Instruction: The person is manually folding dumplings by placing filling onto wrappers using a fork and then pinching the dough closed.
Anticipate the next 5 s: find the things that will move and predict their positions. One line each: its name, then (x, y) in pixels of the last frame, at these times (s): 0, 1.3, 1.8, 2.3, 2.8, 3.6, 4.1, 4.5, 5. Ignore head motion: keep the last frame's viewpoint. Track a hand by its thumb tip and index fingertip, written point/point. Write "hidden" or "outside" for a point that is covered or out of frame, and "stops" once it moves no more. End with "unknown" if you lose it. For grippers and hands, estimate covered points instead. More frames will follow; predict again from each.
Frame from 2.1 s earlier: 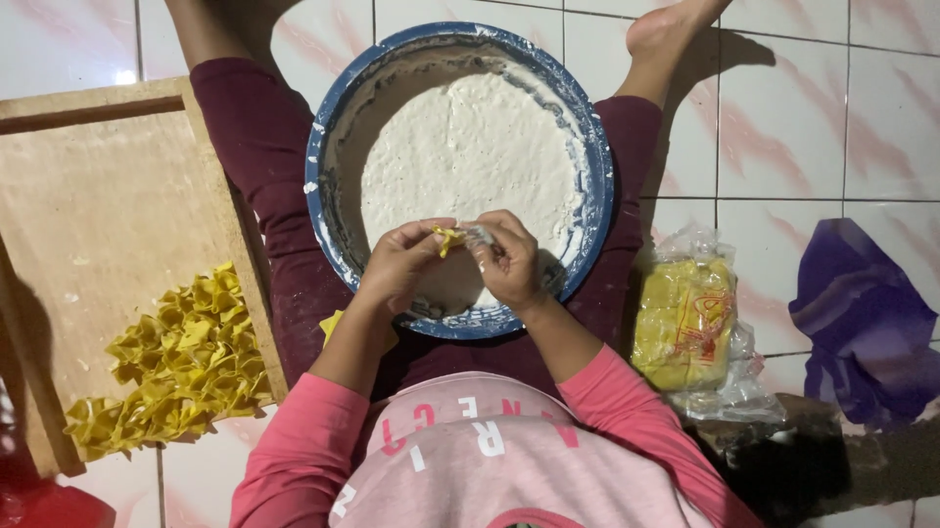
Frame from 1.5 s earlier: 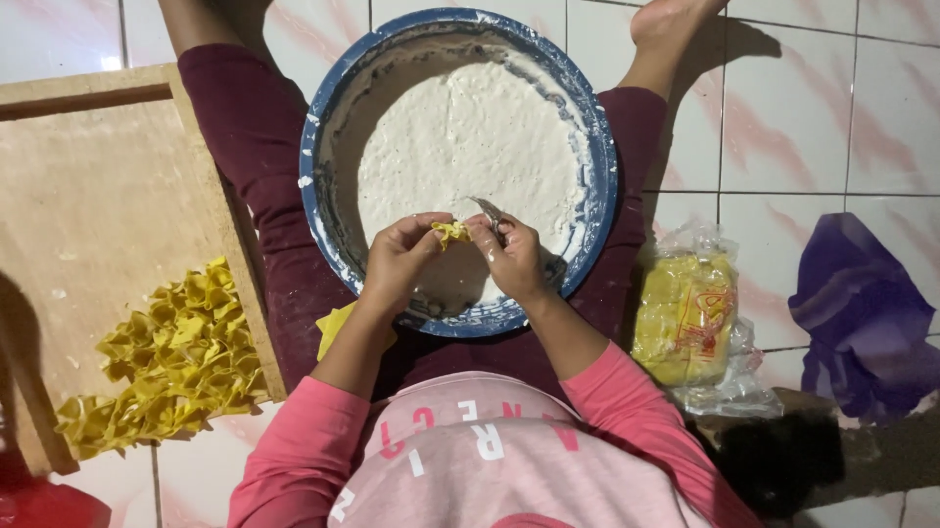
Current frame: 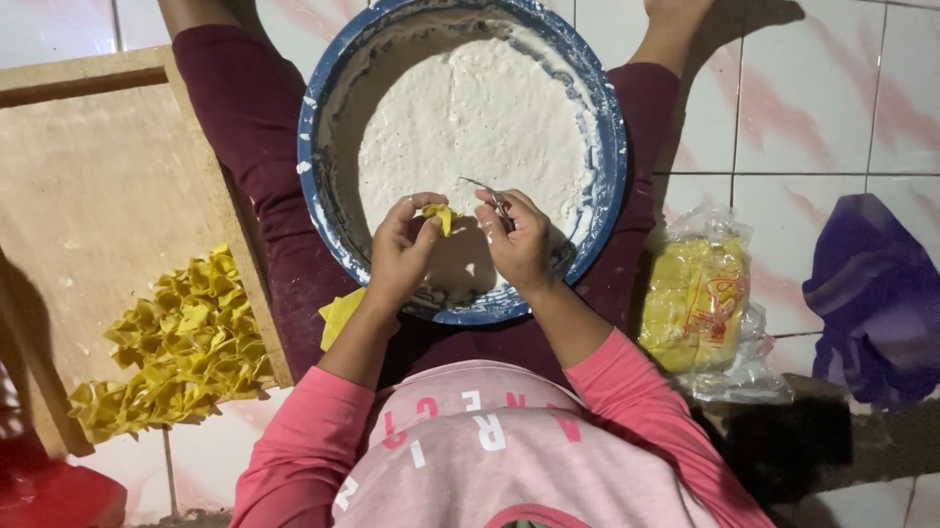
metal fork: (498, 204) (491, 206) (486, 201) (484, 200) (481, 218) (467, 252) (500, 278) (503, 285) (503, 291)
yellow folded dumpling: (442, 217) (127, 313) (99, 390) (90, 398) (82, 412) stops
yellow dumpling wrapper: (341, 314) (341, 314) (341, 314) (341, 314) (341, 314) (352, 319) (362, 294) (391, 273) (395, 274)
left hand: (437, 224)/(444, 206) (143, 310)/(126, 308) (118, 389)/(105, 390) (125, 372)/(116, 377) (245, 330)/(241, 341) (329, 338)/(331, 345) (319, 286)/(349, 264) (364, 264)/(381, 252) (371, 258)/(391, 255)
right hand: (478, 205)/(476, 200) (472, 214)/(468, 212) (471, 213)/(471, 215) (468, 214)/(470, 219) (464, 226)/(464, 221) (472, 260)/(463, 249) (511, 278)/(490, 277) (524, 281)/(513, 289) (501, 293)/(498, 297)

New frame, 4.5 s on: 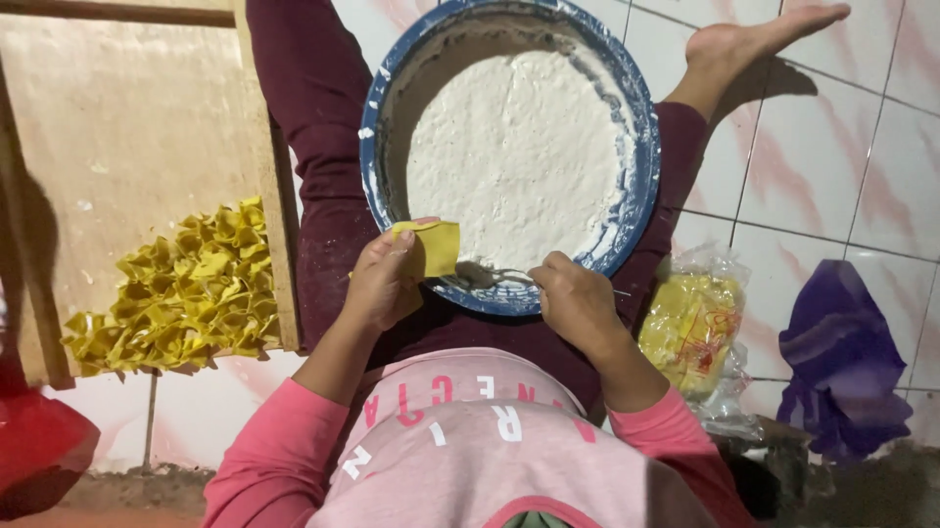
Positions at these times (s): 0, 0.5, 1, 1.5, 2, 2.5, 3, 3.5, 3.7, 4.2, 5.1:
metal fork: (529, 279) (525, 286) (528, 246) (516, 219) (506, 222) (513, 209) (522, 241) (526, 246) (521, 249) (532, 235) (535, 253)
yellow dumpling wrapper: (430, 248) (434, 248) (447, 217) (474, 208) (465, 203) (451, 191) (494, 224) (492, 234) (488, 240) (493, 234) (504, 236)
left hand: (409, 233)/(425, 225) (416, 229)/(434, 230) (422, 199)/(439, 190) (447, 186)/(465, 183) (431, 189)/(452, 182) (416, 177)/(439, 169) (469, 196)/(494, 208) (491, 216)/(505, 237) (494, 208)/(509, 216) (481, 214)/(502, 211) (505, 244)/(506, 232)
right hand: (550, 277)/(537, 284) (523, 287)/(518, 291) (529, 256)/(524, 246) (519, 228)/(515, 218) (513, 232)/(506, 218) (531, 227)/(523, 219) (519, 234)/(515, 229) (504, 240)/(508, 219) (507, 241)/(507, 234) (514, 236)/(520, 233) (515, 243)/(515, 242)

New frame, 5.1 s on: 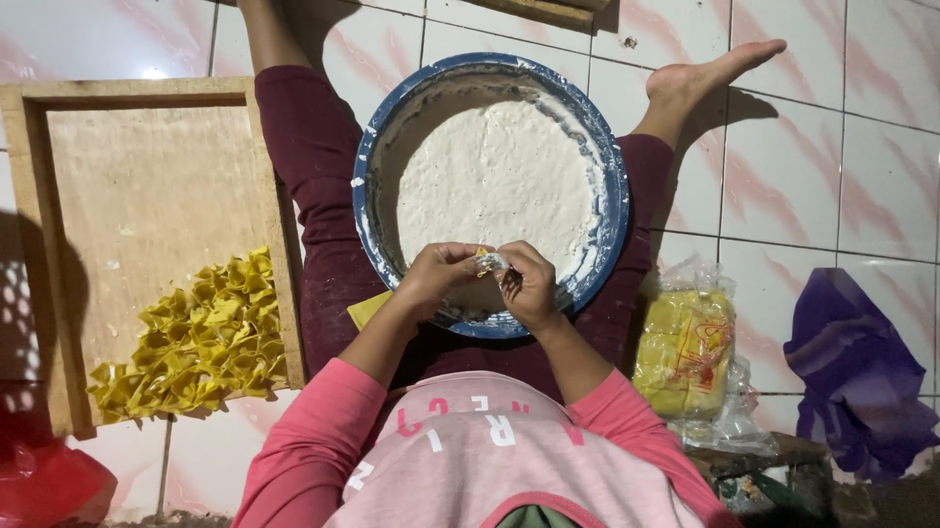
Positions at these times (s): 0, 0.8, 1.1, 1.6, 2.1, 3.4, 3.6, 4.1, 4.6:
metal fork: (507, 270) (518, 241) (517, 239) (512, 242) (515, 245) (519, 233) (518, 234) (505, 236) (505, 234)
yellow dumpling wrapper: (483, 260) (485, 250) (490, 252) (495, 249) (494, 249) (260, 251) (121, 339) (59, 389) (72, 393)
left hand: (481, 265)/(483, 255) (475, 246)/(477, 241) (481, 253)/(481, 246) (480, 261)/(492, 238) (481, 261)/(487, 234) (283, 245)/(272, 243) (170, 314)/(159, 315) (105, 367)/(89, 371) (121, 373)/(110, 378)
right hand: (486, 262)/(488, 262) (497, 249)/(492, 244) (506, 243)/(501, 253) (485, 260)/(494, 243) (493, 257)/(493, 247) (503, 234)/(498, 237) (500, 235)/(496, 236) (490, 241)/(483, 239) (491, 239)/(484, 237)

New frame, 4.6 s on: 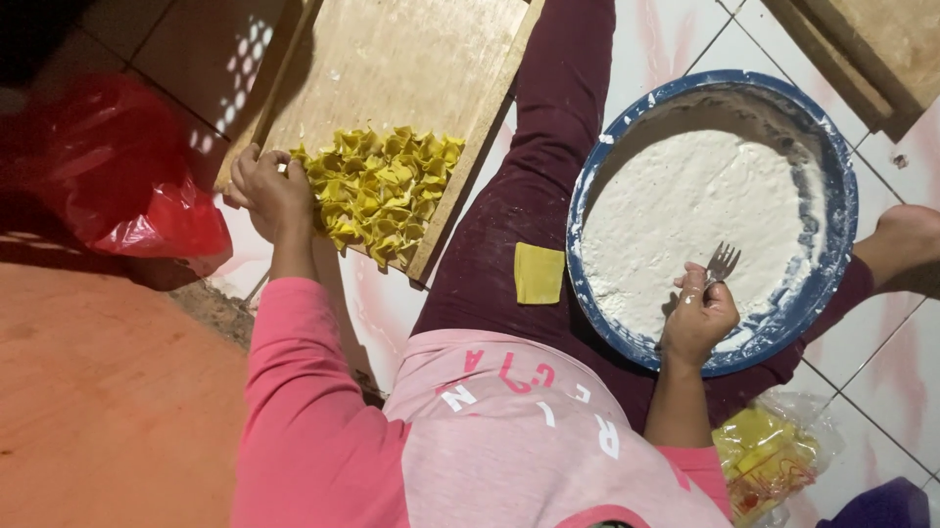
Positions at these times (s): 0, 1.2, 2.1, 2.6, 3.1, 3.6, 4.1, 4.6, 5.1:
metal fork: (714, 277) (716, 274) (716, 275) (706, 277) (666, 285) (633, 294) (594, 274) stops
yellow dumpling wrapper: (276, 166) (284, 172) (282, 188) stops
stuck-together yellow wrappers: (539, 274) (539, 274) (539, 274) (539, 274) (553, 258) (553, 262) (561, 262) (563, 271) (565, 280)
left hand: (297, 169)/(288, 169) (290, 177)/(286, 172) (263, 175)/(263, 170) (422, 173)/(426, 165) (569, 289)/(568, 277) (553, 276)/(553, 271) (552, 266)/(556, 263) (571, 280)/(576, 274) (571, 285)/(570, 277)
right hand: (695, 272)/(688, 266) (695, 272)/(690, 265) (696, 272)/(691, 266) (688, 272)/(684, 268) (657, 289)/(662, 276) (617, 301)/(626, 298) (577, 281)/(577, 288) (573, 285)/(577, 292) (573, 283)/(571, 294)

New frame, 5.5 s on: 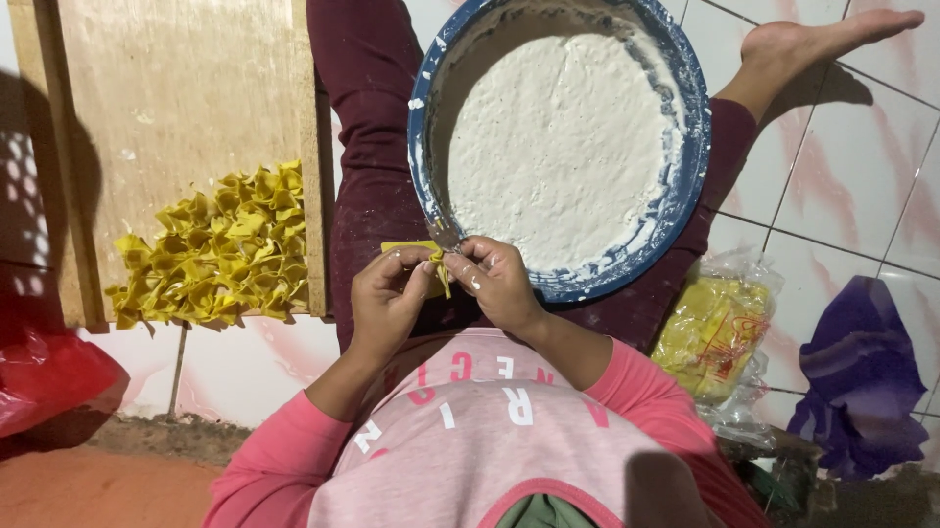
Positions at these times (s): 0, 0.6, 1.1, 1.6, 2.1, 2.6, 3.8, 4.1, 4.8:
metal fork: (455, 249) (454, 252) (457, 247) (462, 245) (472, 226) (477, 229) (472, 223) (466, 239) (472, 231)
stuck-together yellow wrappers: (438, 265) (433, 266) (437, 259) (434, 248) (398, 242) (428, 238) (431, 232) (434, 246) (413, 240)
left hand: (431, 265)/(434, 261) (432, 261)/(428, 256) (443, 271)/(438, 257) (432, 269)/(429, 266) (345, 242)/(341, 238) (410, 248)/(409, 247) (389, 235)/(392, 237) (422, 250)/(417, 240) (367, 246)/(364, 247)
right hand: (448, 255)/(449, 266) (433, 267)/(438, 272) (436, 258)/(440, 269) (435, 269)/(448, 255) (456, 255)/(460, 244) (456, 251)/(459, 241) (450, 248)/(456, 249) (444, 257)/(451, 255) (452, 253)/(461, 249)

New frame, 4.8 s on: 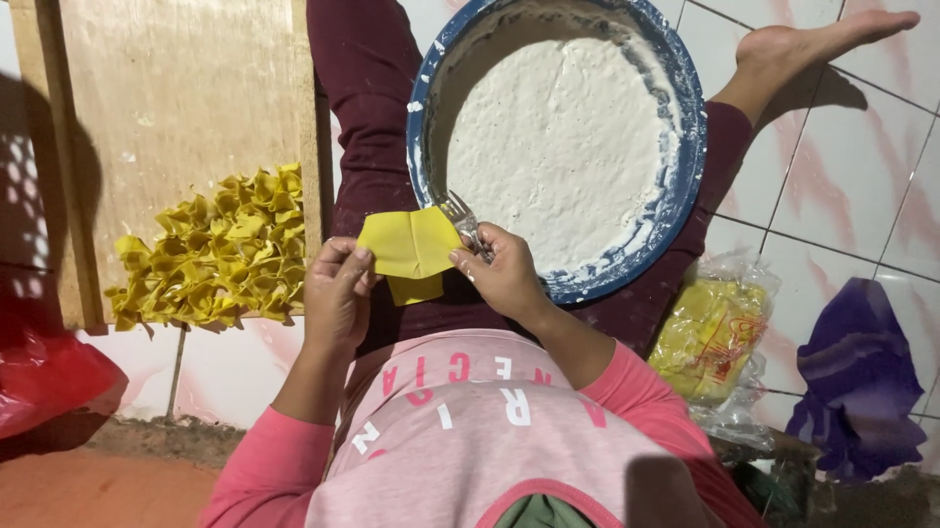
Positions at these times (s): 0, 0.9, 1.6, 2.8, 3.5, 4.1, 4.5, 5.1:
metal fork: (470, 233) (469, 234) (479, 226) (460, 264) (469, 255) stops
left hand: (365, 248)/(362, 249) (390, 237)/(386, 234) (412, 248)/(397, 237) (431, 290)/(435, 279) (433, 287)/(442, 271) (438, 284)/(445, 274) (443, 281)/(449, 270) (434, 269)/(436, 268)
right hand: (449, 255)/(458, 251) (450, 258)/(458, 250) (463, 247)/(461, 237) (430, 280)/(448, 288) (446, 272)/(451, 274) (444, 270)/(450, 276) stops

